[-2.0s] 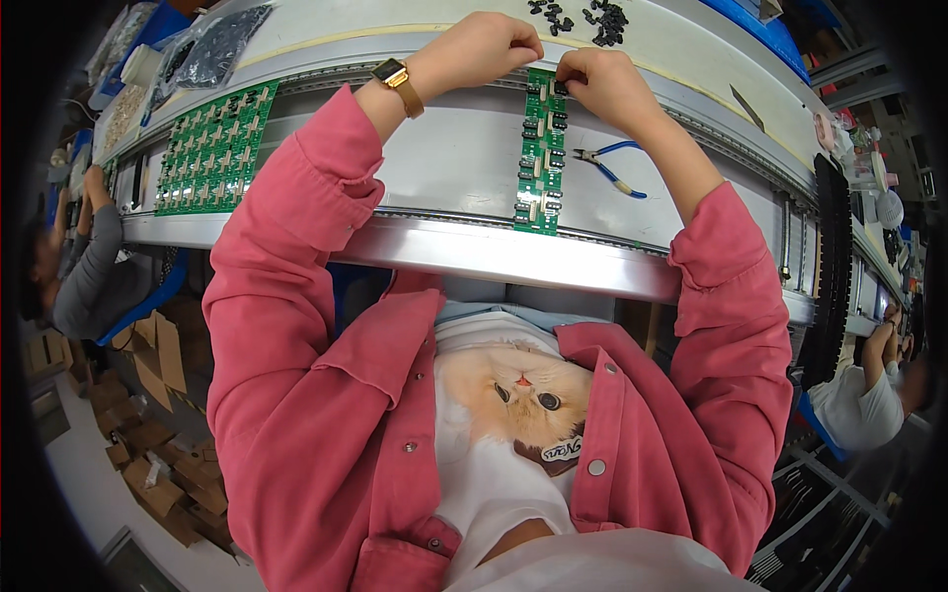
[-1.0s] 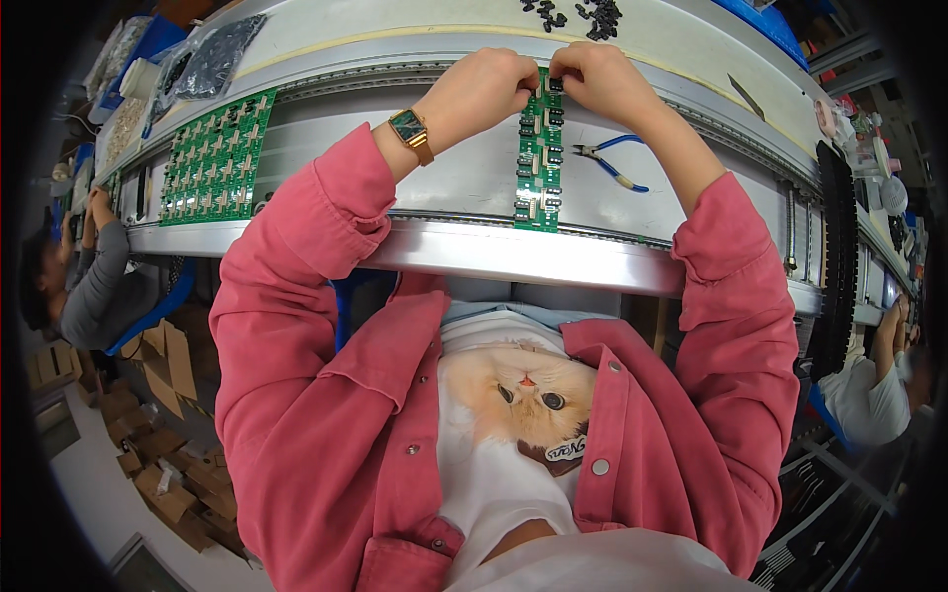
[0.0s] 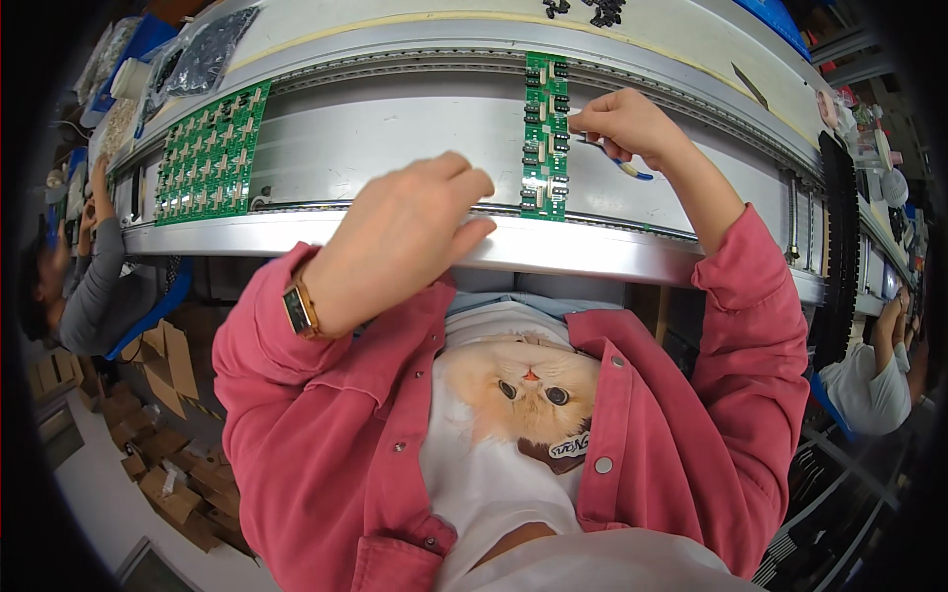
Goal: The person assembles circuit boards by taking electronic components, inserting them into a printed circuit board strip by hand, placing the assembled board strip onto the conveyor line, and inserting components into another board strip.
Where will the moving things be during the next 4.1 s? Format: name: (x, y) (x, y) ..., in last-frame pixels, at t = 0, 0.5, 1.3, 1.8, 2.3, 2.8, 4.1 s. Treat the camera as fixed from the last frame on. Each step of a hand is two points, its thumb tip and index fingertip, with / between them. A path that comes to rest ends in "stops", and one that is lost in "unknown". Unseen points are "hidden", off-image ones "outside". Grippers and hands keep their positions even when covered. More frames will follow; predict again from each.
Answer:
green circuit board strip: (545, 136) (554, 134) (856, 249) (844, 252) hidden hidden hidden
green circuit board strip: (247, 145) (247, 145) (247, 145) (247, 145) (247, 145) (246, 151) (557, 136)
left hand: (476, 214)/(476, 186) (479, 194)/(466, 175) (458, 194)/(456, 184) (457, 197)/(456, 186) (475, 208)/(471, 190) (425, 279)/(423, 232) outside
right hand: (576, 130)/(586, 137) (579, 122)/(588, 134) (853, 261)/(848, 263) (851, 284)/(843, 291) (646, 82)/(642, 90) (271, 147)/(277, 153) (574, 134)/(571, 146)

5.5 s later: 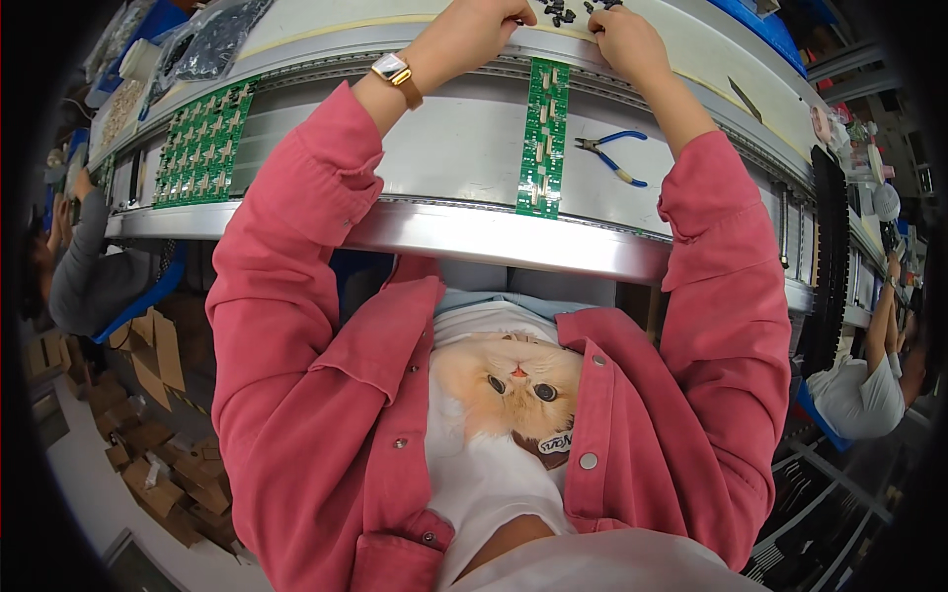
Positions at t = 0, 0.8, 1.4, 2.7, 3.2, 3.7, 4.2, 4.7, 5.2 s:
small black capacitor: hidden hidden hidden hidden hidden hidden (576, 90) (561, 161) (554, 180)
left hand: (517, 26)/(527, 26) (509, 198)/(530, 181) (509, 203)/(524, 186) (506, 192)/(519, 178) (515, 194)/(525, 186) unknown
right hand: (600, 32)/(593, 24) (574, 196)/(568, 178) (570, 198)/(560, 187) (628, 51)/(624, 44) (609, 30)/(603, 25) (601, 27)/(596, 20) (584, 102)/(579, 93) (571, 171)/(560, 161) (570, 180)/(563, 175)

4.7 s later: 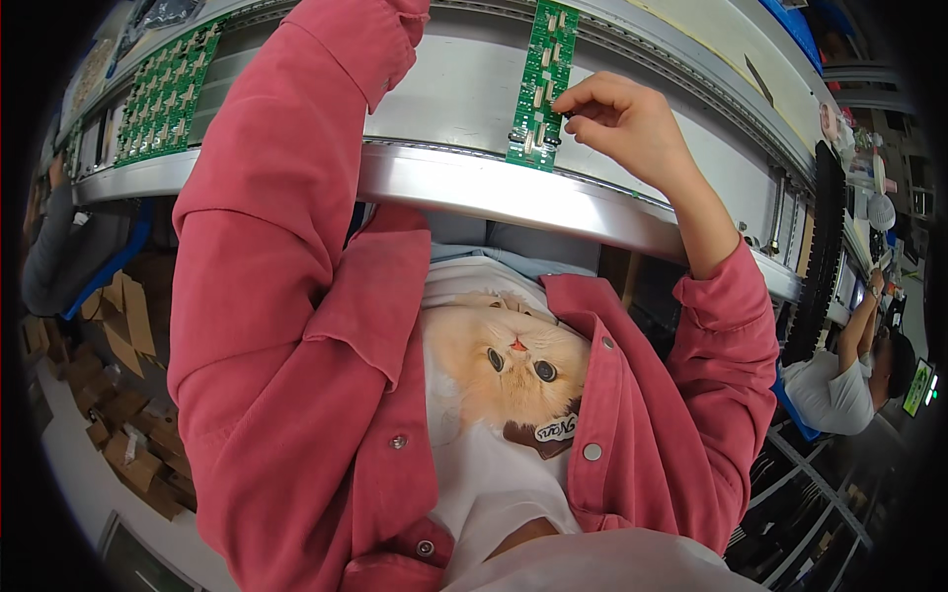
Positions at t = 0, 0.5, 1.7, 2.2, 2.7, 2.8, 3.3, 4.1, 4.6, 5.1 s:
small black capacitor: (563, 112) (552, 133) stops
small black capacitor: hidden hidden hidden hidden (582, 11) (581, 23) (566, 103) (558, 91) (547, 95) (547, 95)
left hand: outside outside (501, 152)/(509, 146) (504, 152)/(510, 150) (492, 167)/(499, 157) (491, 164)/(497, 151) outside outside (555, 21)/(555, 13) (427, 260)/(429, 220)
right hand: (572, 125)/(561, 112) (570, 134)/(562, 128) (642, 7)/(650, 9) (630, 1)/(635, 4) (601, 25)/(593, 16) (590, 36)/(580, 25) (574, 103)/(557, 85) (575, 96)/(563, 85) (591, 116)/(566, 97) (826, 428)/(825, 435)

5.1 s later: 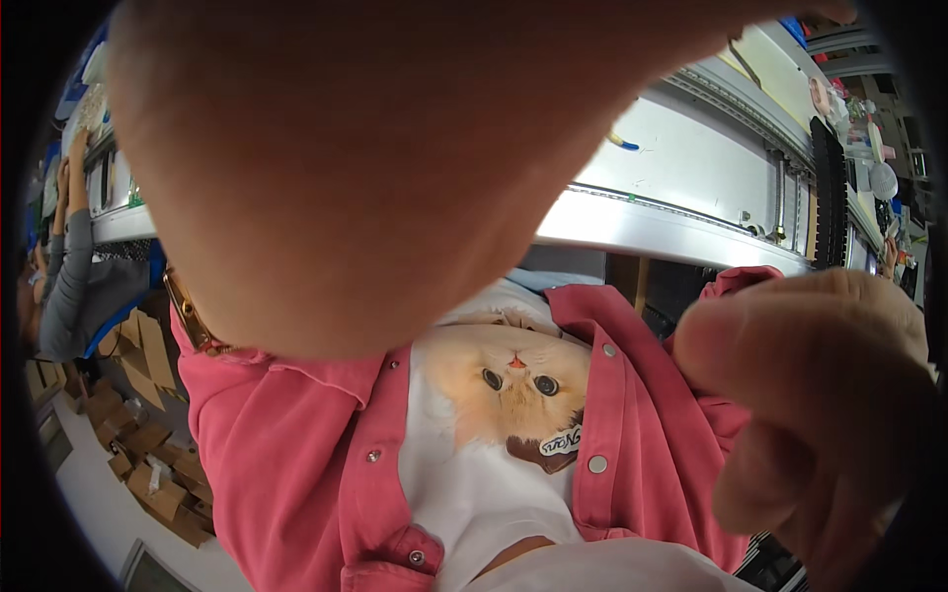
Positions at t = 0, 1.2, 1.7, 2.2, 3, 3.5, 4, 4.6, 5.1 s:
small black capacitor: hidden hidden (489, 69) (493, 109) (497, 97) (500, 105) stops
small black capacitor: hidden hidden hidden outside (562, 148) (559, 154) (568, 142) (533, 84) (528, 91)
left hand: (445, 260)/(444, 229) outside (470, 93)/(500, 79) (488, 122)/(497, 110) (480, 106)/(493, 97) (483, 113)/(497, 105) (464, 79)/(478, 65) outside (461, 79)/(485, 62)
right hand: (844, 380)/(844, 385) (539, 262)/(484, 242) (618, 24)/(610, 14) outside (569, 168)/(558, 151) (567, 171)/(554, 157) (574, 167)/(562, 150) (557, 97)/(544, 87) (549, 100)/(538, 95)

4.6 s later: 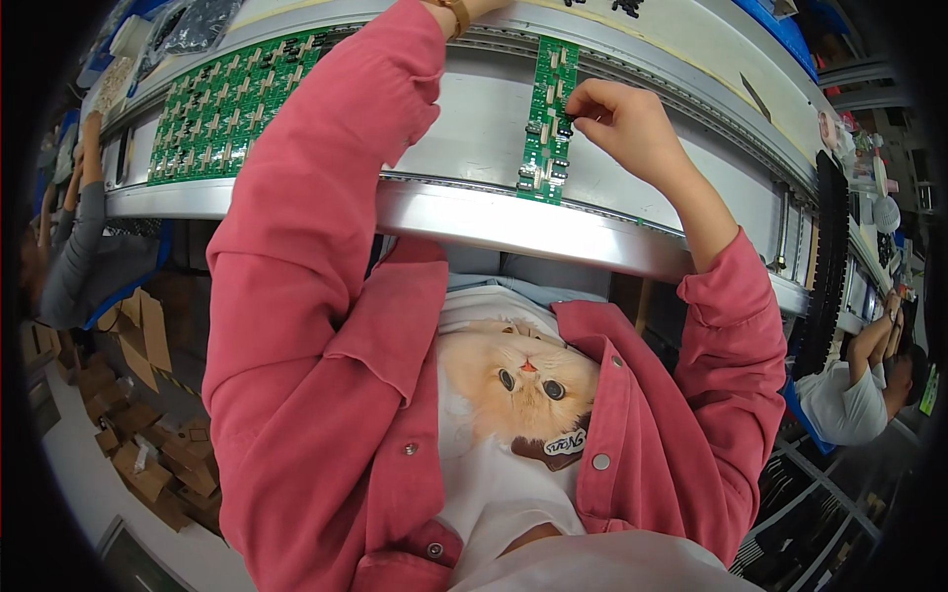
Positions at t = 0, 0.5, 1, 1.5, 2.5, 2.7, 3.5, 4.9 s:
small black capacitor: hidden (519, 92) (511, 132) (528, 128) stops
small black capacitor: hidden hidden hidden hidden hidden (594, 35) (580, 96) (568, 94)
left hand: outside (504, 103)/(527, 88) (495, 135)/(514, 126) (514, 132)/(524, 123) (513, 114)/(519, 100) (494, 8)/(490, 7) outside (525, 86)/(529, 80)
right hand: (585, 122)/(574, 112) (579, 125)/(568, 119) (584, 115)/(574, 109) (615, 7)/(615, 6) (613, 15)/(605, 12) (591, 40)/(586, 34) (594, 103)/(583, 94) (583, 0)/(586, 3)

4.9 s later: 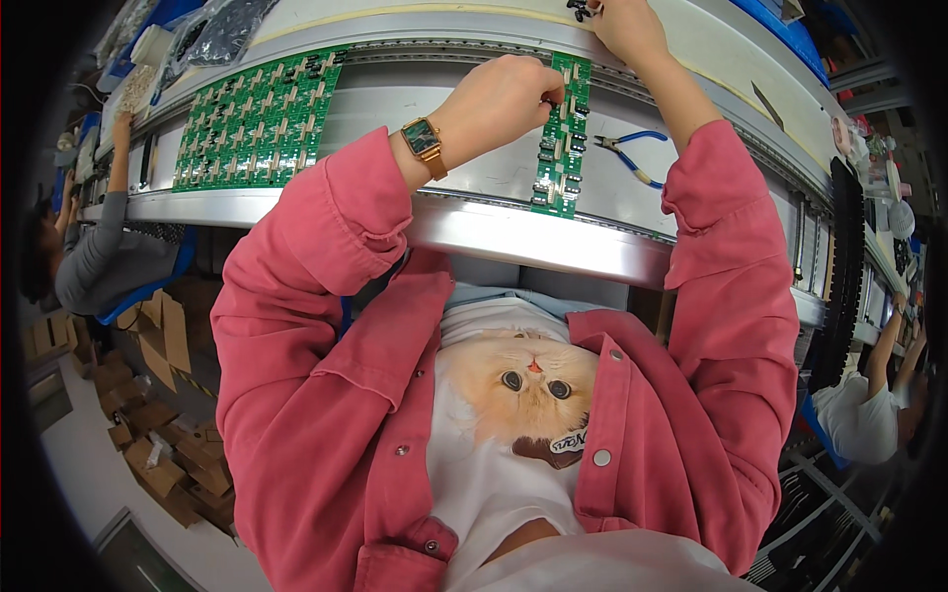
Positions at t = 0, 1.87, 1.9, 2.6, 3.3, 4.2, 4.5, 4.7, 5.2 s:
small black capacitor: (588, 12) (587, 99) stops
small black capacitor: hidden hidden hidden (564, 29) (548, 105) stops
small black capacitor: hidden hidden hidden hidden hidden (609, 49) (585, 70) (587, 77) (583, 77)
left hand: (541, 102)/(545, 95) outside outside (556, 34)/(567, 34) (538, 107)/(546, 101) (536, 97)/(543, 88) outside outside (541, 11)/(541, 7)
right hand: (595, 14)/(599, 17) (599, 107)/(593, 101) (599, 107)/(593, 102) (597, 106)/(586, 99) (584, 11)/(581, 10) (616, 58)/(603, 49) (594, 76)/(581, 69) stops

